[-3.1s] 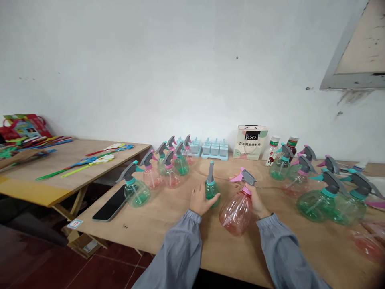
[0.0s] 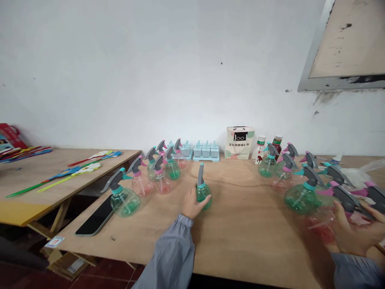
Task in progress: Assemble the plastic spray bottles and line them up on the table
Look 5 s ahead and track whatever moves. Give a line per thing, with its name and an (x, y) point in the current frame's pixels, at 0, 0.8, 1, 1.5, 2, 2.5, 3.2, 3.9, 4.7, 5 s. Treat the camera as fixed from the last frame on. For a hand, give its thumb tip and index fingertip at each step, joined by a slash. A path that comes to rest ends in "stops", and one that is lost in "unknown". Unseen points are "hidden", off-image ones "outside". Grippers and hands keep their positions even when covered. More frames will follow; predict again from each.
green spray bottle: (203, 193) (215, 199) (215, 199) (223, 201) (229, 205) (230, 204) (231, 206) (226, 206) (224, 209) (224, 208)
pink spray bottle: (161, 179) (161, 179) (161, 179) (161, 176) (195, 189) stops
left hand: (208, 195)/(200, 183) (214, 204)/(209, 184) (179, 180)/(168, 174) (168, 175)/(153, 171) (202, 190)/(195, 184) stops

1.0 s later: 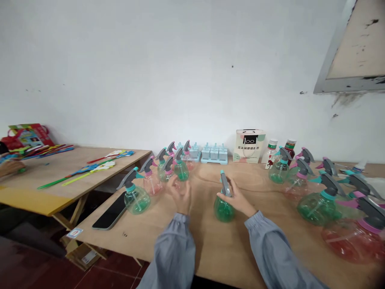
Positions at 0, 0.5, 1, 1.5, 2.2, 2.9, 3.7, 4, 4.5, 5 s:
green spray bottle: (224, 203) (233, 205) (239, 210) (239, 210) (241, 210) (235, 210) (233, 213) (233, 212) (234, 210) (252, 193)
pink spray bottle: (170, 176) (171, 177) (204, 191) stops
left hand: (188, 181)/(178, 175) (178, 176)/(163, 171) (210, 193)/(203, 186) stops
right hand: (219, 194)/(223, 176) (230, 194)/(234, 182) (248, 182)/(237, 184) (247, 182)/(235, 183) (244, 185)/(236, 183) (239, 189)/(238, 189) (235, 193)/(234, 189) (236, 191)/(236, 190) (237, 190)/(236, 188) (250, 181)/(253, 178)

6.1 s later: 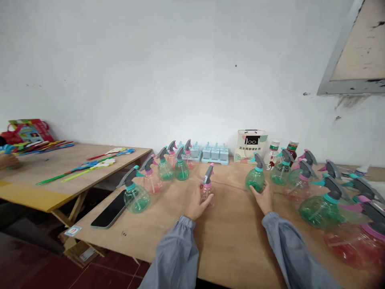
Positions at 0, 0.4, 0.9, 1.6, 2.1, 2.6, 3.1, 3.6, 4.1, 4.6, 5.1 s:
green spray bottle: (255, 179) (262, 170) stops
pink spray bottle: (207, 191) (208, 191) (208, 192) (218, 194) (232, 205) (235, 206) (245, 209) (240, 211) (237, 214) (237, 217) (235, 213)
green spray bottle: (182, 168) (182, 168) (182, 168) (182, 168) (182, 168) (193, 177) (204, 185) (207, 188) stops
left hand: (211, 195)/(206, 185) (211, 195)/(206, 185) (211, 195)/(206, 184) (216, 200)/(214, 185) (206, 187)/(194, 174) unknown

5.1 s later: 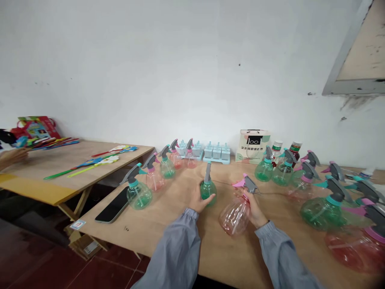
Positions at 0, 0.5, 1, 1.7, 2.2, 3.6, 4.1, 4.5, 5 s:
pink spray bottle: (236, 213) (272, 193) (275, 191) (278, 188) (276, 183) stops
green spray bottle: (208, 188) (208, 189) (208, 188) (208, 188) (208, 188) (235, 208) (240, 210) (245, 212) (248, 221)
pink spray bottle: (190, 157) (190, 157) (190, 157) (190, 157) (190, 157) (190, 155) (201, 175) (210, 191) (210, 192)
left hand: (214, 195)/(205, 180) (213, 195)/(205, 181) (213, 195)/(205, 181) (213, 195)/(205, 181) (213, 195)/(205, 181) (193, 156)/(188, 151) (205, 180)/(199, 171) (214, 200)/(207, 187) (213, 200)/(207, 187)
right hand: (243, 189)/(239, 188) (267, 181)/(273, 176) unknown

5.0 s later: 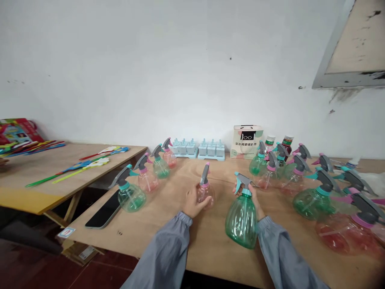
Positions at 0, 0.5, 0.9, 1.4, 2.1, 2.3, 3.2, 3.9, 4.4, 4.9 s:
green spray bottle: (242, 216) (241, 218) (239, 213) (244, 210) (281, 199) (279, 197) (279, 194) stops
pink spray bottle: (204, 189) (204, 189) (204, 188) (204, 190) (204, 190) (203, 189) (204, 191) (227, 206) (231, 203) (235, 208)
left hand: (208, 197)/(202, 185) (208, 197)/(202, 185) (208, 197)/(202, 185) (209, 197)/(202, 184) (208, 197)/(202, 185) (208, 197)/(202, 184) (209, 198)/(203, 184) (157, 184)/(140, 179) unknown
right hand: (246, 182)/(234, 184) (246, 186)/(232, 183) (247, 184)/(236, 182) (253, 182)/(242, 181) (284, 185)/(285, 182) (279, 186)/(287, 180) (275, 191)/(297, 186) (220, 192)/(227, 176) (230, 187)/(230, 185) (238, 184)/(234, 183)

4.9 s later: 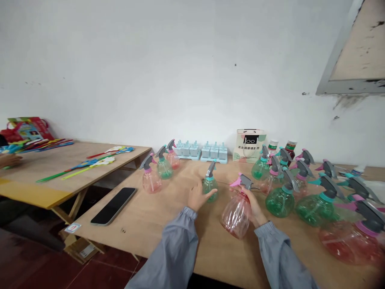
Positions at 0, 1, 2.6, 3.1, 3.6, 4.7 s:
pink spray bottle: (237, 211) (236, 218) (287, 223) (300, 226) stops
green spray bottle: hidden (209, 184) (209, 184) (209, 184) (212, 186) (222, 195)
pink spray bottle: (151, 177) (151, 177) (151, 177) (151, 177) (151, 177) (173, 178)
right hand: (240, 187)/(236, 186) (242, 187)/(234, 183) (291, 214)/(291, 208) (299, 210)/(309, 198) unknown

